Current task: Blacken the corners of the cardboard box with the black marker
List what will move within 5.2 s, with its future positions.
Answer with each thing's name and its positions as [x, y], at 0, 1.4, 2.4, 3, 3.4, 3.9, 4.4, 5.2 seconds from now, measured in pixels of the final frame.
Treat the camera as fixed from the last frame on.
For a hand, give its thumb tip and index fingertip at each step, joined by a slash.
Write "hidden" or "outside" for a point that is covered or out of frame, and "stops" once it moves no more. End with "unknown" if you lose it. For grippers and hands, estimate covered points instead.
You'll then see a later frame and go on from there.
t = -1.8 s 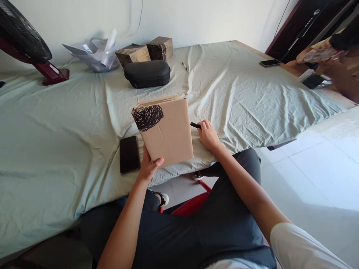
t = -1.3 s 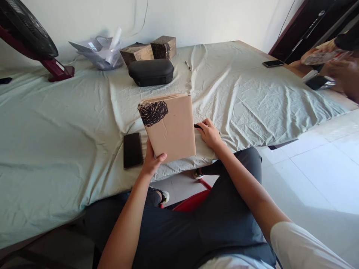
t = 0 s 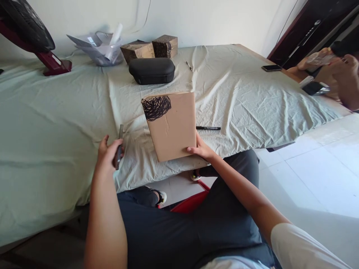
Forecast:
cardboard box with blackened corner: [171, 126] [167, 125] [171, 122] [169, 128] [171, 118] [177, 117] [164, 120] [164, 121]
left hand: [124, 138]/[115, 132] [140, 144]/[101, 125] [159, 159]/[153, 134] [156, 162]/[145, 137] [158, 157]/[161, 146] [161, 153]/[154, 134] [156, 148]/[156, 141] [155, 147]/[156, 140]
right hand: [186, 150]/[184, 121] [182, 152]/[185, 120] [197, 139]/[185, 123] [197, 135]/[180, 135] [201, 130]/[184, 130] [197, 141]/[190, 132] [193, 139]/[184, 127] [193, 138]/[188, 127]

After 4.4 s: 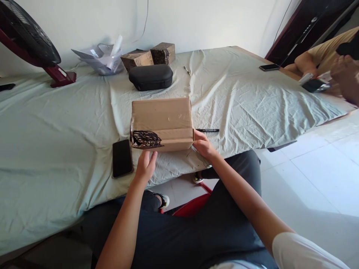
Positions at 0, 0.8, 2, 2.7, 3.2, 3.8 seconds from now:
cardboard box with blackened corner: [162, 125] [162, 126] [169, 126] [171, 123] [167, 116] [173, 122]
left hand: [156, 152]/[156, 145] [154, 152]/[156, 145] [155, 150]/[157, 145] [153, 150]/[154, 148] [158, 140]/[152, 126] [160, 148]/[155, 138]

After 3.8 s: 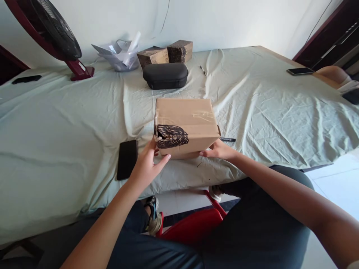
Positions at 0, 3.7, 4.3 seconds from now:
cardboard box with blackened corner: [186, 128] [182, 140] [181, 142]
black marker: [227, 140] [236, 112] [243, 123]
left hand: [168, 154]/[163, 143] [180, 171]/[157, 133] [181, 173]/[158, 137]
right hand: [199, 156]/[192, 125] [233, 116]/[226, 109] [200, 146]/[207, 147]

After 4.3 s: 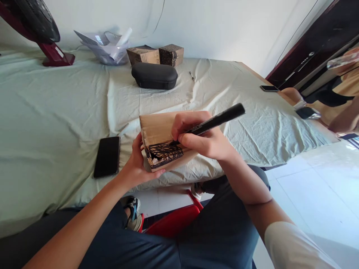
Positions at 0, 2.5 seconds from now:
cardboard box with blackened corner: [165, 140] [147, 132]
black marker: [212, 123] [200, 138]
left hand: [163, 169]/[142, 134] [153, 157]/[145, 143]
right hand: [177, 141]/[183, 141] [204, 141]/[197, 137]

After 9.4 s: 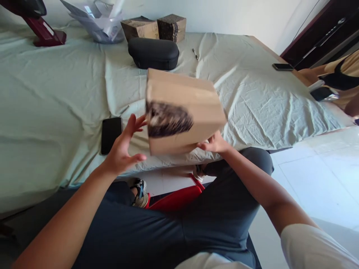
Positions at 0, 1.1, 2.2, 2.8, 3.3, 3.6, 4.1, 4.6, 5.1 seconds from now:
cardboard box with blackened corner: hidden [165, 124] [155, 126] [156, 126] [157, 126] [162, 133] [165, 140] stops
black marker: [205, 124] [205, 124] [208, 123] [213, 115] [198, 106] [230, 82] [179, 125] [172, 125] [169, 124]
left hand: [147, 159]/[142, 119] [156, 155]/[141, 115] [149, 138]/[137, 115] [149, 138]/[137, 114] [150, 139]/[136, 113] [152, 141]/[141, 115] [158, 140]/[141, 112] stops

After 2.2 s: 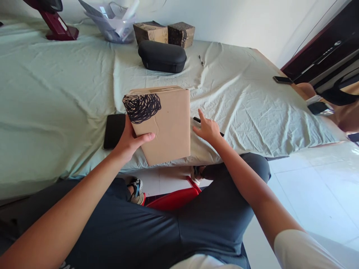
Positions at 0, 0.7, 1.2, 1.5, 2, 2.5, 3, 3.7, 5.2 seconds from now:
cardboard box with blackened corner: [160, 125] [161, 125] [162, 125] [167, 132] [170, 139] [169, 139] [170, 139] [172, 135] [137, 131]
black marker: [210, 127] [215, 119] [203, 109] [237, 89] [192, 125] [186, 125] [183, 124] [238, 85] [197, 120]
black marker cap: [197, 120] [196, 122] [196, 122] [196, 122] hidden hidden hidden hidden [191, 115]
left hand: [154, 136]/[144, 113] [154, 136]/[144, 112] [155, 137]/[143, 111] [157, 139]/[148, 114] [163, 138]/[149, 110] [166, 139]/[147, 110] [165, 139]/[149, 110] [163, 139]/[148, 109] [136, 143]/[118, 122]
right hand: [195, 127]/[200, 110] [211, 119]/[219, 98] [199, 112]/[196, 107] [226, 85]/[220, 93] [177, 120]/[173, 120] [169, 122]/[165, 119] [170, 122]/[167, 118] [219, 91]/[220, 84] [194, 121]/[195, 119]

